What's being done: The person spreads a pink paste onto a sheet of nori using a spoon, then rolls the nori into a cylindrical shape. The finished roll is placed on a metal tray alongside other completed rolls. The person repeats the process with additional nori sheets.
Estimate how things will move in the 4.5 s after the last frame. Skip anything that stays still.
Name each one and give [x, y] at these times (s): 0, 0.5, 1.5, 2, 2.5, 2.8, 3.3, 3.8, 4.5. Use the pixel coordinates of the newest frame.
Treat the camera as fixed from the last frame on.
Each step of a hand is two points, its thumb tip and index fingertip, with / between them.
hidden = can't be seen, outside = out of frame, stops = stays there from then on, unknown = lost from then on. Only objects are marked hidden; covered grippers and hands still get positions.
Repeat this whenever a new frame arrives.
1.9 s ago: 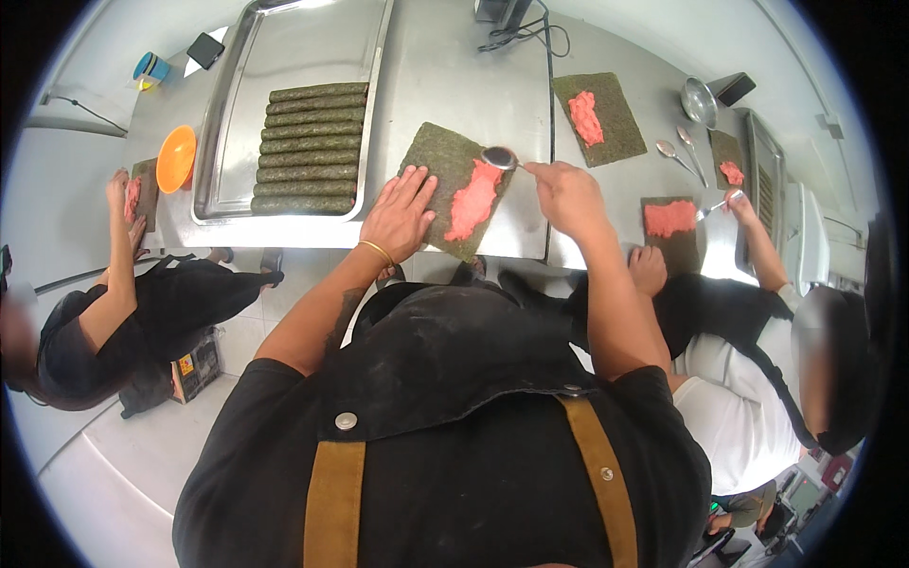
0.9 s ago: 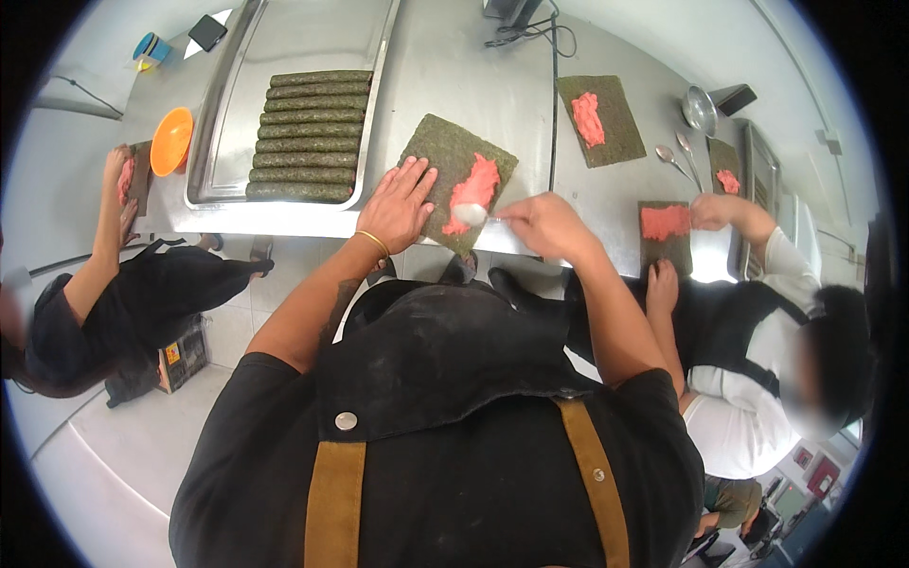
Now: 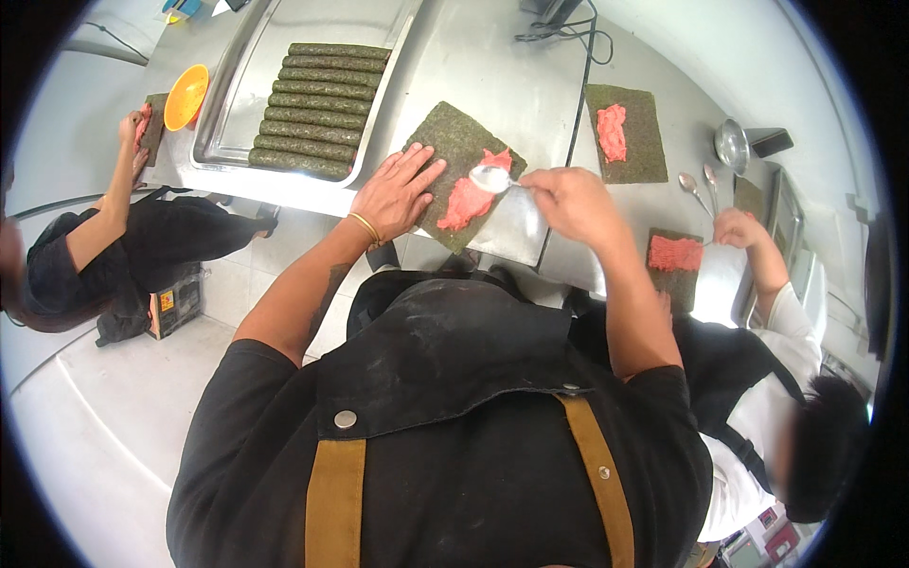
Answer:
metal spoon: [498, 180] [499, 184] [501, 187] [463, 238] [493, 199] [497, 208] [492, 223] [483, 227] [486, 210]
right hand: [543, 193]/[526, 185] [533, 209]/[526, 199] [529, 220]/[522, 211] [480, 258]/[475, 246] [520, 222]/[511, 212] [532, 230]/[518, 217] [518, 246]/[507, 233] [498, 262]/[494, 247] [505, 235]/[502, 220]

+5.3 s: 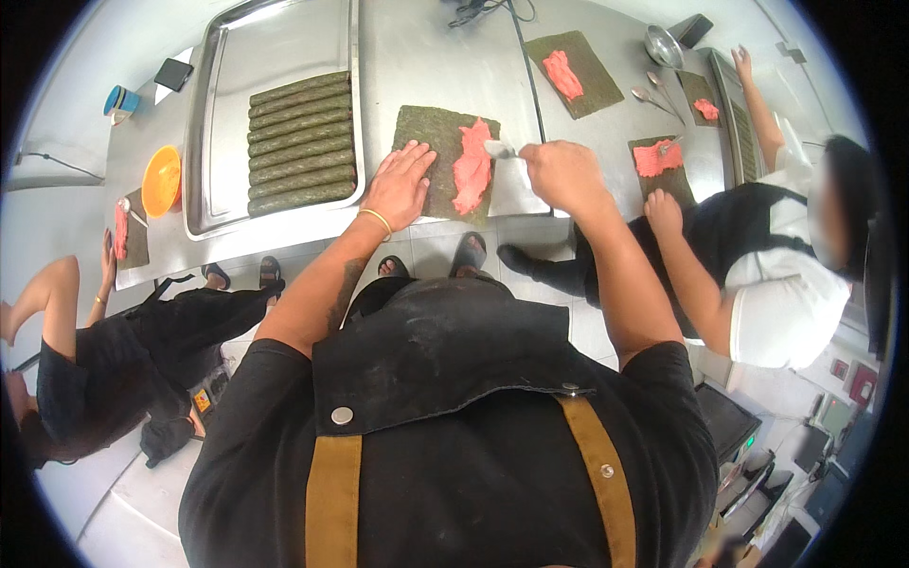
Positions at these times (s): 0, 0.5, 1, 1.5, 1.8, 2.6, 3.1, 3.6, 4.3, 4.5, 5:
metal spoon: [507, 152] [486, 175] [496, 181] [491, 174] [500, 171] [485, 197] [471, 196] [507, 193] [496, 132] [473, 163] [479, 210]
nori sheet with pink paste: [445, 162] [445, 162] [445, 162] [445, 162] [445, 162] [445, 162] [453, 180] [451, 177] [430, 159] stops
left hand: [422, 180]/[430, 154] [421, 181]/[433, 158] [429, 186]/[439, 159] [429, 185]/[438, 158] [430, 186]/[438, 159] [425, 187]/[434, 158] [452, 223]/[446, 189] [450, 222]/[443, 186] [421, 192]/[415, 156] unknown
right hand: [532, 163]/[523, 160] [516, 192]/[507, 183] [516, 202]/[508, 189] [523, 197]/[513, 185] [529, 202]/[518, 191] [507, 213]/[497, 203] [493, 228]/[490, 215] [520, 226]/[521, 215] [531, 140]/[518, 136] [505, 167]/[495, 168] [512, 207]/[501, 207]

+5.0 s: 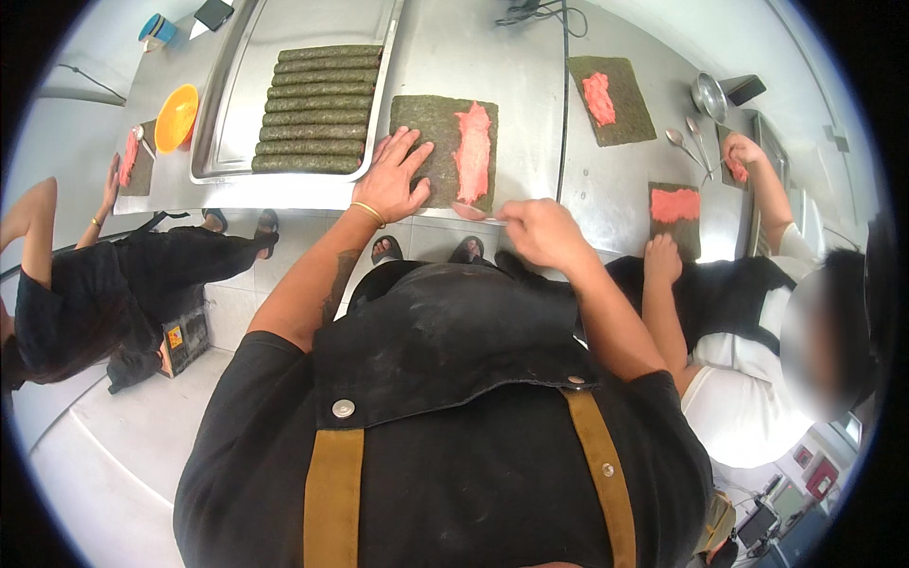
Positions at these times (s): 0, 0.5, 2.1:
metal spoon: [479, 214] [491, 163] [490, 177]
right hand: [513, 219]/[502, 216] [529, 179]/[516, 176] [519, 186]/[516, 183]

